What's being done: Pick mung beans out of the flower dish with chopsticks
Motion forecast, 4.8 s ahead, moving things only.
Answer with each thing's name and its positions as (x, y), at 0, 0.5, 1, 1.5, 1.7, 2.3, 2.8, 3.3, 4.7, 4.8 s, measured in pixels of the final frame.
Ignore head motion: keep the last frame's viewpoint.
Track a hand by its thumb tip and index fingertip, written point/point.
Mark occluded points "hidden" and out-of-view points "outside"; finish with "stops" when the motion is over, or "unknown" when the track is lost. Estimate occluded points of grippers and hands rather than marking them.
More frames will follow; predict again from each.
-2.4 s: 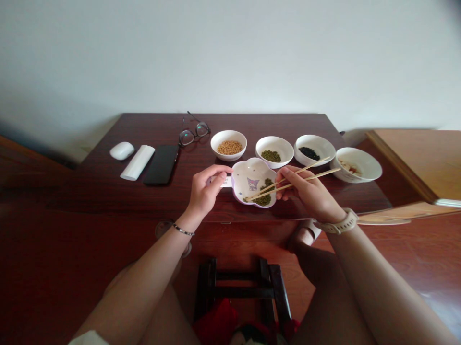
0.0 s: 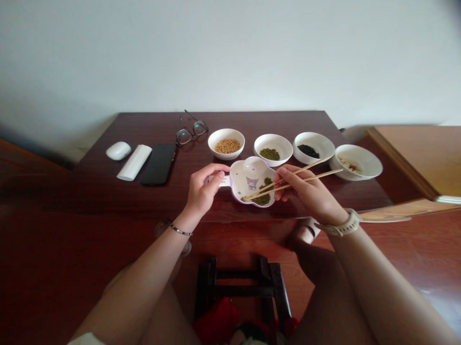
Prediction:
wooden chopsticks: (292, 180) (292, 181) (291, 181) (289, 188) (286, 187) (283, 188) (280, 188) (284, 193) (284, 183) (285, 182)
right hand: (276, 170)/(276, 184) (276, 170)/(276, 184) (275, 170)/(276, 186) (278, 175)/(275, 190) (278, 176)/(274, 188) (273, 175)/(269, 186) (269, 175)/(267, 187) (271, 178)/(269, 189) (296, 163)/(275, 183) (296, 163)/(275, 183)

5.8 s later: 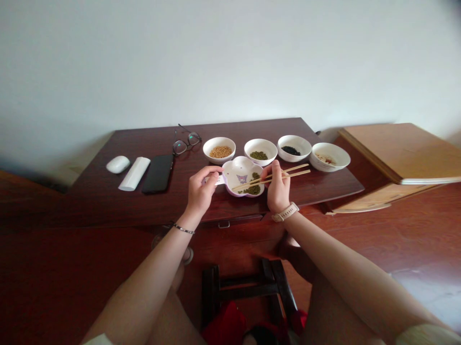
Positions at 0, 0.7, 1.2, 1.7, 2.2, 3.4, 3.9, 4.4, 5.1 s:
wooden chopsticks: (272, 177) (272, 178) (270, 178) (269, 178) (270, 177) (271, 181) (272, 182) (272, 182) (274, 187)
right hand: (276, 160)/(264, 180) (274, 160)/(264, 180) (272, 160)/(262, 180) (271, 161)/(261, 180) (270, 161)/(261, 181) (267, 165)/(262, 183) (266, 166)/(261, 184) (265, 167)/(262, 184) (268, 173)/(264, 189)

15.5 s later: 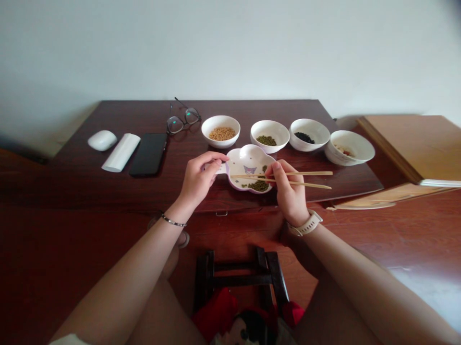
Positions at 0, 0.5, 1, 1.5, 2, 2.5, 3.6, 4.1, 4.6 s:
wooden chopsticks: (282, 178) (283, 179) (284, 180) (285, 182) (285, 182) (285, 182) (287, 183) (289, 184) (292, 186)
right hand: (275, 162)/(269, 180) (275, 164)/(269, 181) (275, 165)/(269, 183) (276, 167)/(270, 185) (276, 168)/(270, 185) (277, 168)/(270, 185) (277, 170)/(271, 186) (278, 171)/(273, 188) (280, 174)/(275, 190)

